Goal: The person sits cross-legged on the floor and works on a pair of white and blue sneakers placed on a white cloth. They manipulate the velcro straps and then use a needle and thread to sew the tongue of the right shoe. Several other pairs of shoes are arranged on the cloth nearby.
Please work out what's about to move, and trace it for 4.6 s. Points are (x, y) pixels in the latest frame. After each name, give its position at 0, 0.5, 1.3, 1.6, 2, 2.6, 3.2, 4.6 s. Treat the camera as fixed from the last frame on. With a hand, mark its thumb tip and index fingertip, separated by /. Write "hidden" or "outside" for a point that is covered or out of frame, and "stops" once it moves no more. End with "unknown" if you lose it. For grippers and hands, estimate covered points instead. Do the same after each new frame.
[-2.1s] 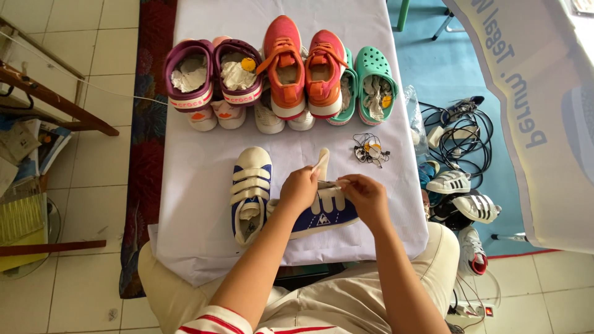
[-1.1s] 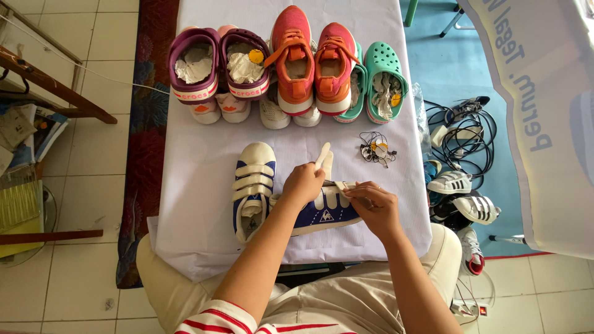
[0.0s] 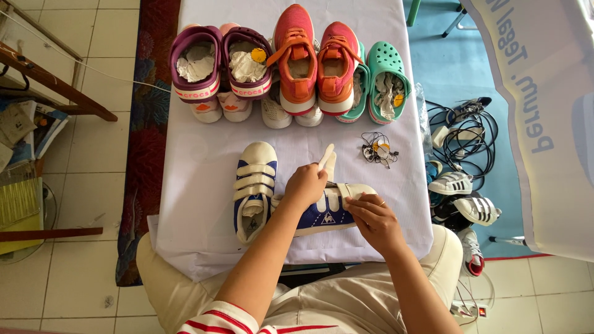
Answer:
white and blue velcro sneaker (right foot): (327, 208) (327, 208) (330, 217) (325, 214) (324, 215) (320, 215) (323, 215) (330, 220)
left hand: (322, 171)/(320, 178) (323, 172)/(320, 178) (320, 207)/(323, 197) (306, 205)/(314, 197) (318, 200)/(319, 196) (313, 194)/(312, 193) (312, 198)/(304, 175) (326, 239)/(329, 188)
right hand: (351, 209)/(344, 207) (345, 215)/(342, 207) (347, 226)/(351, 215) (344, 217)/(348, 194) (336, 202)/(334, 196) (338, 209)/(332, 206) (339, 221)/(332, 218) (350, 204)/(345, 201)

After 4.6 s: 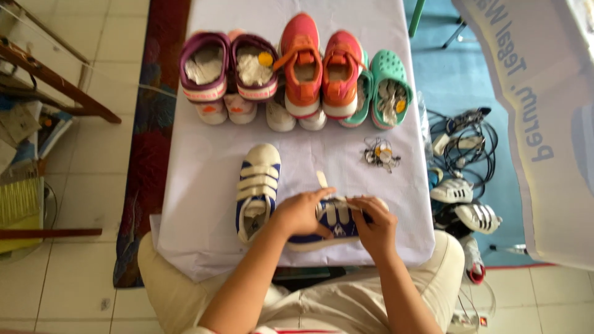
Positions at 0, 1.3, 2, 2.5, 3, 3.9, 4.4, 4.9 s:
right hand: (355, 205)/(351, 203) (352, 203)/(348, 201) (350, 209)/(344, 206) (349, 215)/(341, 210) (340, 218)/(338, 211) (339, 216)/(333, 192) stops

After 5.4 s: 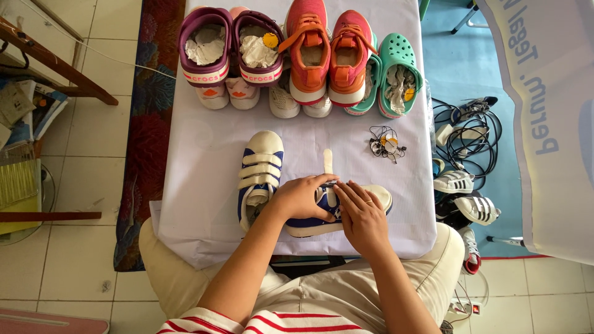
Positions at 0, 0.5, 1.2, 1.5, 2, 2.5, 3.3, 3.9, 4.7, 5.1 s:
white and blue velcro sneaker (right foot): (337, 208) (337, 209) (335, 213) (330, 207) (327, 206) (325, 204) (328, 213) (327, 208) stops
left hand: (334, 222)/(336, 177) (335, 223)/(335, 175) (336, 231)/(336, 187) (324, 228)/(331, 184) (327, 224)/(328, 167) (330, 223)/(319, 199) (321, 237)/(323, 215) (318, 220)/(322, 192) (322, 210)/(313, 187) (320, 212)/(314, 187)
right hand: (341, 206)/(334, 186) (341, 206)/(334, 186) (343, 213)/(337, 194) (336, 215)/(335, 193) (345, 199)/(358, 177) (338, 182)/(340, 178) (346, 191)/(347, 194) (336, 186)/(337, 184) (334, 190)/(334, 187) (334, 190)/(332, 188)

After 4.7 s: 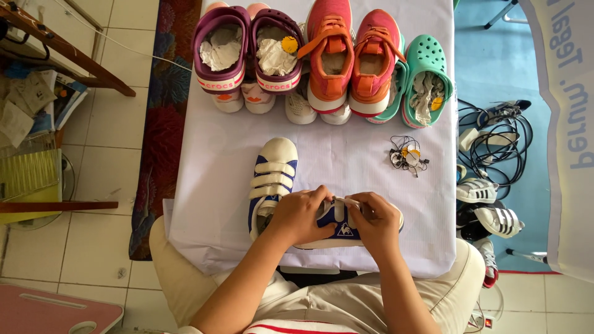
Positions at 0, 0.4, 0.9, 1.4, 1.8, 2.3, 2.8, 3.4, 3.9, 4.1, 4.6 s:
right hand: (351, 206)/(351, 203) (351, 206)/(349, 205) (352, 205)/(350, 205) (350, 200)/(353, 199) (351, 191)/(356, 193) (348, 201)/(351, 199) (349, 213)/(346, 211) (344, 220)/(343, 219) (345, 224)/(341, 223) stops

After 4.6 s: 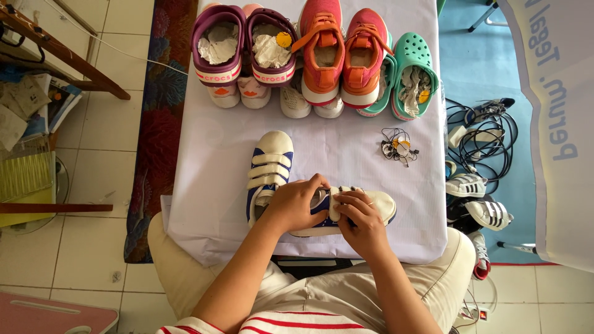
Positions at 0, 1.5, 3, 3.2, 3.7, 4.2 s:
white and blue velcro sneaker (right foot): (339, 211) (340, 217) (332, 199) (332, 198) (334, 195) (341, 194)
white and blue velcro sneaker (left foot): (269, 180) (269, 180) (269, 180) (269, 183) (275, 185) (294, 189)
left hand: (329, 214)/(326, 188) (344, 237)/(337, 194) (295, 193)/(295, 169) (263, 206)/(255, 164) (264, 209)/(266, 168) (273, 210)/(273, 166)
right hand: (341, 211)/(336, 210) (347, 222)/(351, 192) (334, 219)/(365, 188) (322, 226)/(360, 187) (333, 223)/(363, 186) (357, 210)/(357, 192)

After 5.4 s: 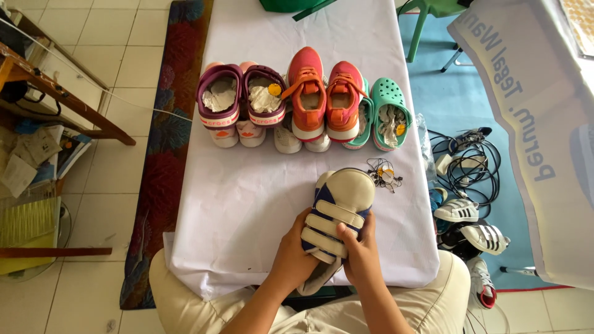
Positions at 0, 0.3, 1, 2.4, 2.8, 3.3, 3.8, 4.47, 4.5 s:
white and blue velcro sneaker (right foot): (334, 225) (339, 229) (338, 229) (343, 215) (344, 220) (336, 221) stops
white and blue velcro sneaker (left foot): (322, 197) (322, 197) (322, 197) (322, 197) (322, 197) (286, 217) (292, 217) (296, 220) (296, 220)
left hand: (327, 244)/(316, 207) (333, 255)/(318, 208) (325, 249)/(320, 214) (349, 246)/(318, 208) (335, 243)/(321, 206) (282, 228)/(274, 195) (305, 228)/(286, 197) (278, 217)/(277, 204) (275, 217)/(276, 206)
right hand: (341, 224)/(353, 206) (346, 222)/(357, 207) (341, 226)/(355, 210) (355, 248)/(364, 227) (343, 254)/(363, 237) (343, 238)/(357, 226) (334, 236)/(349, 223) (348, 235)/(357, 217) (353, 233)/(360, 216)

